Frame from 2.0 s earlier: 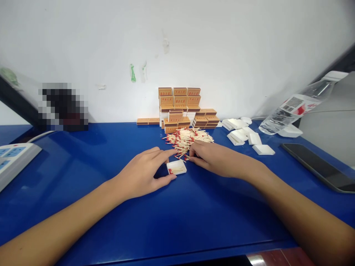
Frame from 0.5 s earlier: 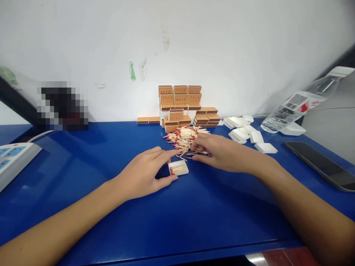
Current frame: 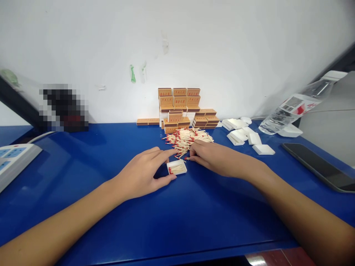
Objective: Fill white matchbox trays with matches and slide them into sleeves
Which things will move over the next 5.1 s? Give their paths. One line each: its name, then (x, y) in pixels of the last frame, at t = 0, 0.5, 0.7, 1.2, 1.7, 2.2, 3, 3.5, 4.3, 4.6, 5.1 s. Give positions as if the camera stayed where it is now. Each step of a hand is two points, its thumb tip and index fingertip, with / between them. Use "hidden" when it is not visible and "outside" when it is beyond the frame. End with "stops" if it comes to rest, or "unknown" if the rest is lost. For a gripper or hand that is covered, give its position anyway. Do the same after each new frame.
red-tipped match: (189, 159) (188, 160) (190, 157) (196, 150) (179, 167) hidden hidden hidden hidden hidden hidden
right hand: (190, 157)/(195, 160) (191, 159)/(193, 161) (192, 155)/(196, 161) (193, 151)/(197, 153) (183, 161)/(187, 165) (183, 164)/(183, 167) (184, 162)/(182, 166) (207, 161)/(207, 165) (185, 158)/(188, 161) (186, 154)/(190, 158) (184, 155)/(184, 157)

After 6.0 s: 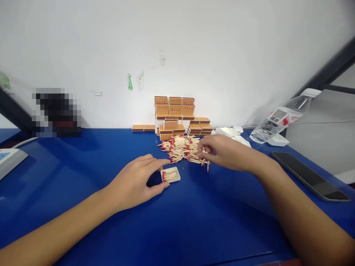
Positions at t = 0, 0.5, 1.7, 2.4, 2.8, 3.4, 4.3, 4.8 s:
red-tipped match: hidden (206, 164) (173, 172) hidden hidden hidden hidden hidden
right hand: (200, 153)/(203, 156) (207, 166)/(207, 165) (178, 170)/(177, 173) (178, 174)/(176, 178) (177, 176)/(177, 178) (179, 167)/(184, 171) (192, 163)/(199, 164) (189, 168)/(192, 168)

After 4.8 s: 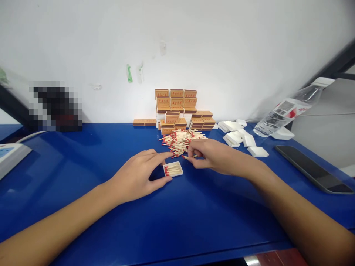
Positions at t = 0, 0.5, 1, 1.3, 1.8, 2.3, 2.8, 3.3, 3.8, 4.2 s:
red-tipped match: (186, 157) (175, 170) hidden hidden hidden hidden hidden hidden hidden hidden
red-tipped match: hidden hidden (195, 156) (193, 157) (175, 168) hidden hidden hidden hidden hidden
red-tipped match: hidden hidden hidden hidden hidden (192, 158) (175, 168) hidden hidden hidden
right hand: (190, 161)/(193, 162) (177, 169)/(179, 171) (199, 155)/(201, 157) (196, 156)/(200, 159) (178, 164)/(182, 168) (196, 157)/(200, 161) (178, 166)/(180, 169) (193, 144)/(194, 145) (181, 150)/(181, 150) (184, 146)/(186, 150)

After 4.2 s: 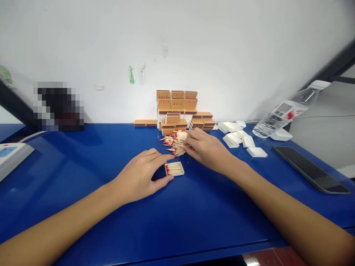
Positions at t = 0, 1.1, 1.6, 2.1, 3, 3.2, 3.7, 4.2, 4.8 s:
small bunch of red-tipped matches: (183, 146) (174, 166) (174, 165) (175, 168) hidden hidden hidden hidden hidden
left hand: (171, 176)/(176, 159) (169, 173)/(174, 149) (171, 173)/(174, 158) (172, 176)/(175, 157) (173, 177)/(179, 157) (173, 176)/(178, 155) (173, 178)/(180, 157) (172, 177)/(174, 156) (173, 176)/(175, 155)
right hand: (185, 146)/(187, 151) (184, 167)/(185, 165) (180, 164)/(184, 167) (181, 166)/(182, 168) (182, 177)/(182, 179) (181, 177)/(180, 178) (183, 179)/(183, 179) (178, 165)/(177, 168) (180, 166)/(184, 169)

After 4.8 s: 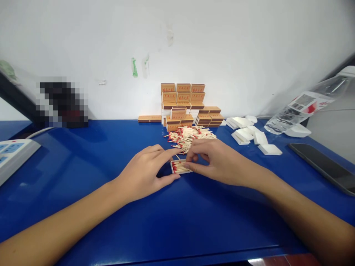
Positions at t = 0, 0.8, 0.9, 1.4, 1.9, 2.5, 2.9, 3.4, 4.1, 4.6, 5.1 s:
white matchbox tray: (181, 167) (187, 184) (185, 177) (179, 166) stops
red-tipped match: hidden hidden hidden hidden (184, 153) (179, 167) (180, 167) hidden hidden hidden hidden
red-tipped match: hidden hidden hidden hidden hidden hidden hidden (191, 155) (179, 166) (181, 166) hidden
left hand: (178, 174)/(181, 152) (181, 188)/(191, 163) (178, 183)/(189, 159) (175, 173)/(180, 145) (179, 176)/(179, 167) (176, 176)/(176, 161) (176, 174)/(181, 154) (177, 174)/(178, 166) (180, 177)/(175, 164) (179, 176)/(175, 168) (178, 174)/(179, 160)
right hand: (187, 164)/(190, 167) (182, 161)/(184, 162) (183, 159)/(186, 163) (185, 159)/(189, 164) (186, 152)/(189, 155) (183, 167)/(186, 168) (186, 164)/(186, 168) (196, 147)/(198, 150) (185, 165)/(187, 169) (186, 167)/(188, 169) (190, 150)/(188, 151)

